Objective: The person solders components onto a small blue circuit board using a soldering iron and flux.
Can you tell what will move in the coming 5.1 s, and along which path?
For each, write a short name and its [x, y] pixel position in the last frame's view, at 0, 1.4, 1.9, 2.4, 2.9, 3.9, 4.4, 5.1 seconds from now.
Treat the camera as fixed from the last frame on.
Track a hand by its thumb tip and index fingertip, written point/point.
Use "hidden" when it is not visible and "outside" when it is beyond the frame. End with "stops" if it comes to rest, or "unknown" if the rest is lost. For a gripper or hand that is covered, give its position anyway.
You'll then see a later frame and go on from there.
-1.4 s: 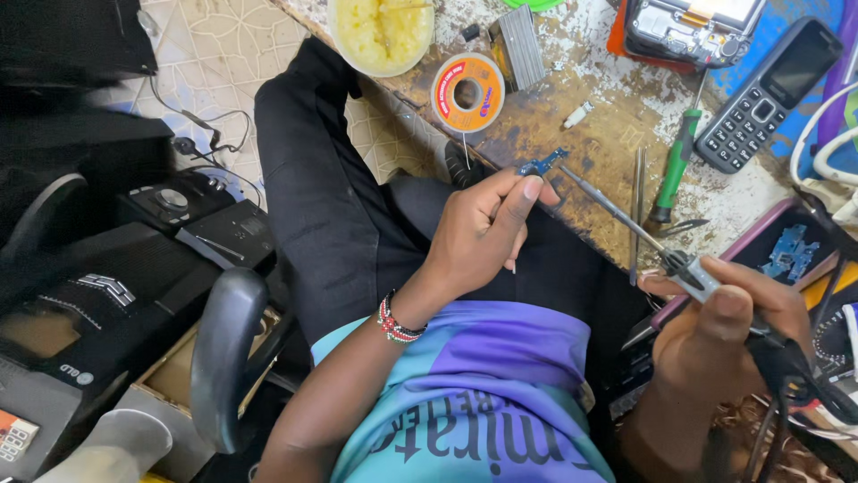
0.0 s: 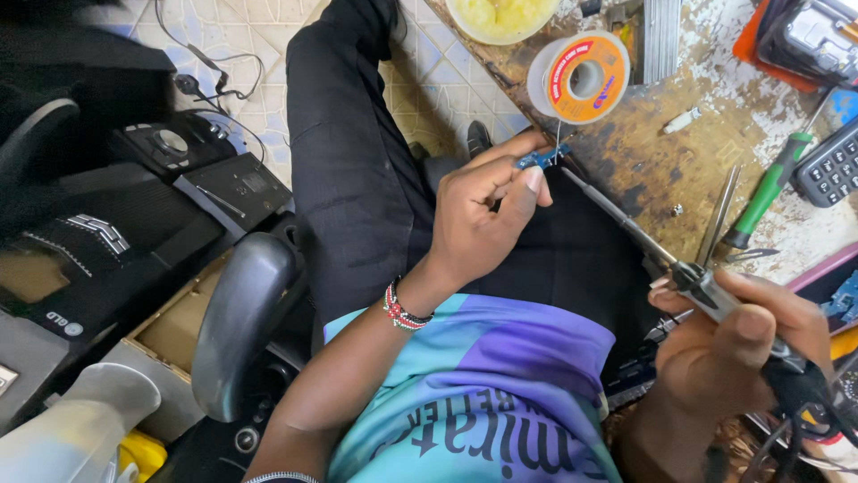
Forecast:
soldering iron: [697, 284] [689, 275] [693, 277] [693, 275] [786, 320] [769, 293] [789, 332] [773, 300]
small blue circuit board: [543, 157] [545, 161] [545, 162] [545, 162] [570, 193] [655, 156] [678, 181] [660, 156]
left hand: [533, 174]/[540, 206] [538, 177]/[552, 209] [538, 179]/[549, 205] [539, 180]/[550, 205] [561, 213]/[564, 244] [647, 180]/[641, 209] [663, 211]/[666, 224] [649, 178]/[642, 212]
right hand: [747, 310]/[728, 278] [728, 306]/[728, 267] [736, 312]/[742, 269] [734, 307]/[731, 268] outside/[818, 323] [827, 329]/[801, 289] [856, 416]/[839, 349] [829, 341]/[809, 296]

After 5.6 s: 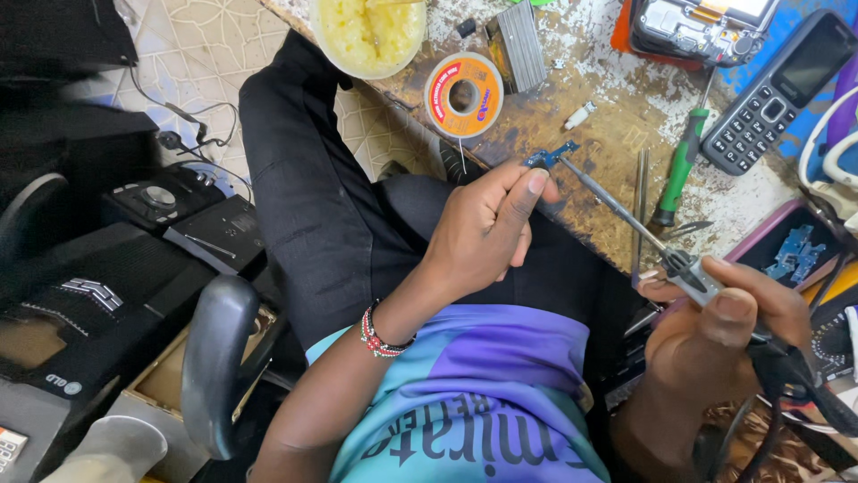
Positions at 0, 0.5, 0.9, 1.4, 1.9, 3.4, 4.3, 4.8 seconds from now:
soldering iron: [684, 268] [683, 268] [683, 266] [796, 382] [708, 289] [700, 278] stops
small blue circuit board: [550, 156] [550, 157] [551, 156] [580, 195] [560, 168] stops
left hand: [537, 180]/[551, 206] [536, 180]/[551, 205] [536, 180]/[551, 205] [560, 216]/[583, 241] [542, 191]/[561, 213] stops
right hand: [725, 301]/[720, 262] [729, 296]/[717, 260] [731, 297]/[718, 261] [842, 385]/[749, 342] [756, 319]/[746, 282] [739, 308]/[740, 273] [743, 303]/[736, 266] [745, 301]/[738, 266]

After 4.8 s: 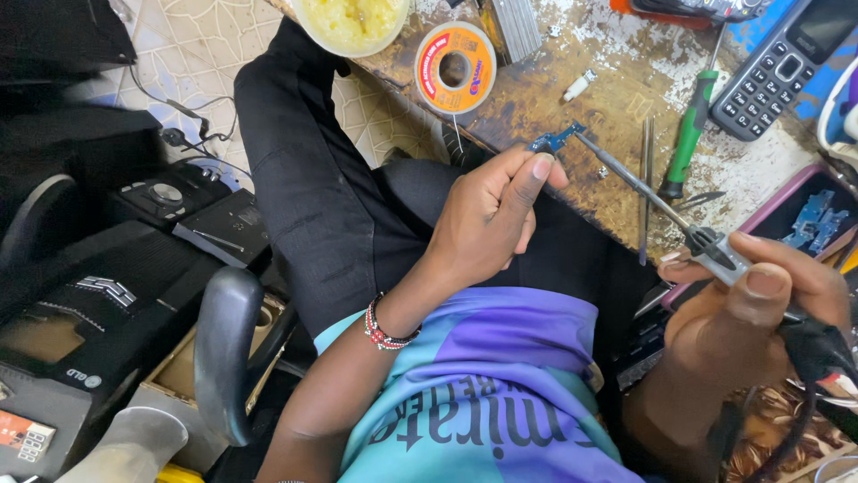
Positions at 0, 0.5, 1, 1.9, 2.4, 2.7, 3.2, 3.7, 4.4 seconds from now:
soldering iron: [708, 247] [775, 340] [772, 300] [699, 265] [698, 262] [700, 264] [710, 265] [725, 265] [725, 265]
small blue circuit board: [556, 138] [574, 213] [555, 150] [556, 152] [556, 153] [556, 153] [557, 153] [540, 160] [549, 150]
left hand: [539, 164]/[558, 192] [555, 239]/[584, 245] [541, 175]/[561, 203] [540, 181]/[560, 202] [541, 181]/[562, 203] [542, 179]/[562, 203] [544, 181]/[562, 203] [537, 181]/[551, 212] [339, 87]/[336, 91]
right hand: [755, 271]/[748, 237] [806, 376]/[740, 352] [841, 361]/[807, 330] [743, 288]/[737, 253] [743, 288]/[739, 255] [751, 289]/[740, 256] [760, 288]/[745, 261] [782, 289]/[767, 253] [777, 291]/[767, 254]

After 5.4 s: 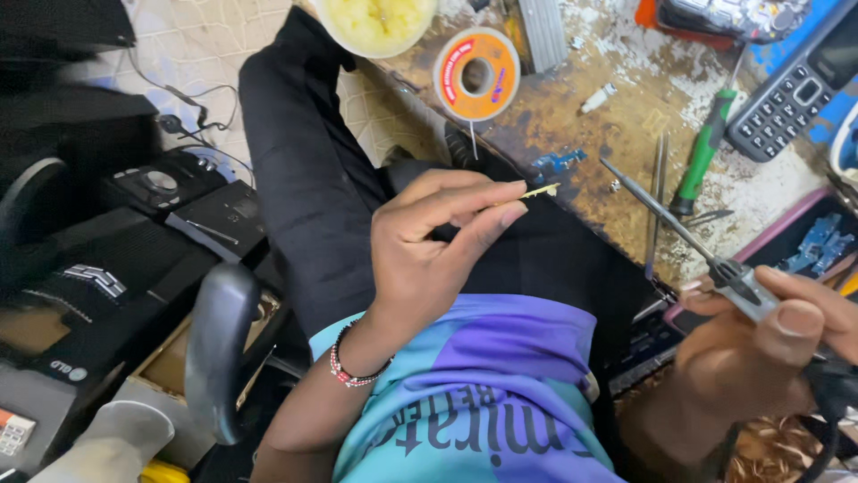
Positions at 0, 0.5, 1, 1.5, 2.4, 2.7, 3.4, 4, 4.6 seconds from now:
soldering iron: [735, 280] [716, 269] [710, 271] [705, 267] [706, 262] [711, 261] [707, 263] [711, 262] [722, 267]
thin wooden flux stick: [531, 195] [560, 167] [554, 167] [552, 166] [551, 165] [550, 164] [549, 163] [548, 163] [531, 201]
left hand: [514, 212]/[513, 189] [551, 180]/[549, 161] [547, 176]/[547, 155] [546, 176]/[546, 155] [546, 173]/[544, 152] [543, 171]/[543, 150] [543, 171]/[543, 150] [541, 171]/[539, 151] [520, 207]/[516, 187]
right hand: [788, 306]/[770, 271] [762, 296]/[752, 263] [758, 297]/[755, 263] [753, 296]/[748, 261] [758, 284]/[747, 257] [763, 286]/[748, 253] [756, 279]/[739, 255] [758, 285]/[749, 253] [776, 292]/[761, 254]

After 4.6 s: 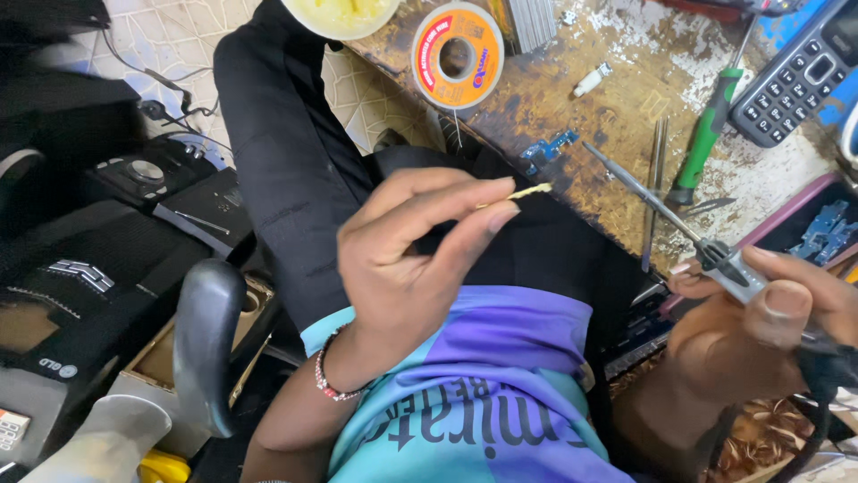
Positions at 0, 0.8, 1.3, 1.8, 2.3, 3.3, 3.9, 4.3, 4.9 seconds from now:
soldering iron: [720, 262] [711, 263] [718, 265] [704, 255] [702, 257] [719, 263] [730, 266] [726, 266] [708, 250]
small blue circuit board: [547, 149] [547, 149] [548, 145] [550, 149] [549, 148] [551, 148] [533, 176] [535, 151] [532, 144]
thin wooden flux stick: [520, 195] outside stops
left hand: [504, 206]/[499, 185] [306, 141]/[337, 156] [550, 159]/[545, 218] [549, 166]/[548, 214] [547, 165]/[549, 213] [548, 168]/[547, 213] [547, 184]/[488, 222] [534, 180]/[529, 219] [528, 174]/[523, 204]
right hand: [775, 291]/[760, 248] [758, 293]/[752, 250] [779, 293]/[758, 250] [760, 278]/[749, 243] [758, 271]/[751, 242] [779, 284]/[759, 252] [800, 291]/[772, 254] [789, 291]/[766, 258] [785, 292]/[747, 246]

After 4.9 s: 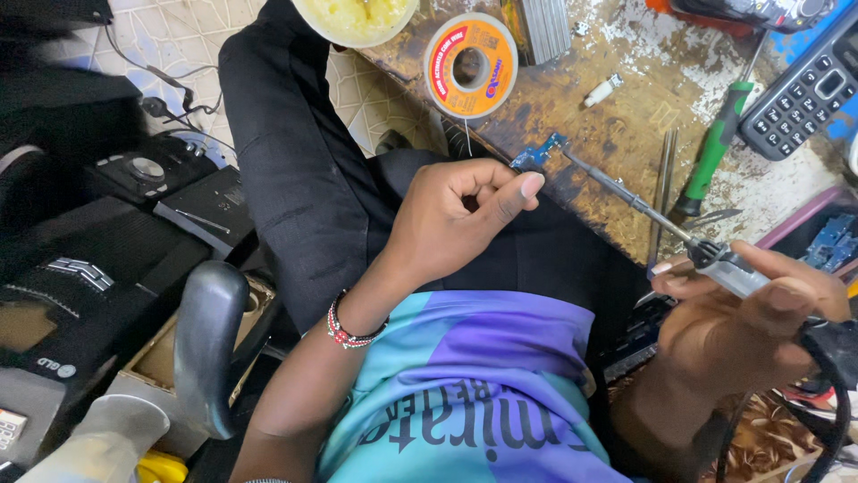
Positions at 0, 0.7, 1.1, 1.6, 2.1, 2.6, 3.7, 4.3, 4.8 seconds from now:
soldering iron: [713, 260] [699, 256] [696, 256] [695, 255] [694, 257] [698, 260] outside hidden [787, 333]
left hand: [534, 182]/[528, 212] [527, 174]/[515, 206] [526, 174]/[508, 209] [526, 174]/[509, 207] [524, 175]/[502, 206] [526, 174]/[505, 202] [499, 181]/[514, 213] [468, 199]/[483, 240] [475, 167]/[415, 85]
right hand: [790, 305]/[751, 257] [755, 273]/[733, 249] [753, 275]/[733, 252] [753, 277]/[734, 251] [745, 282]/[734, 251] [755, 281]/[739, 253] outside/[853, 446] unknown

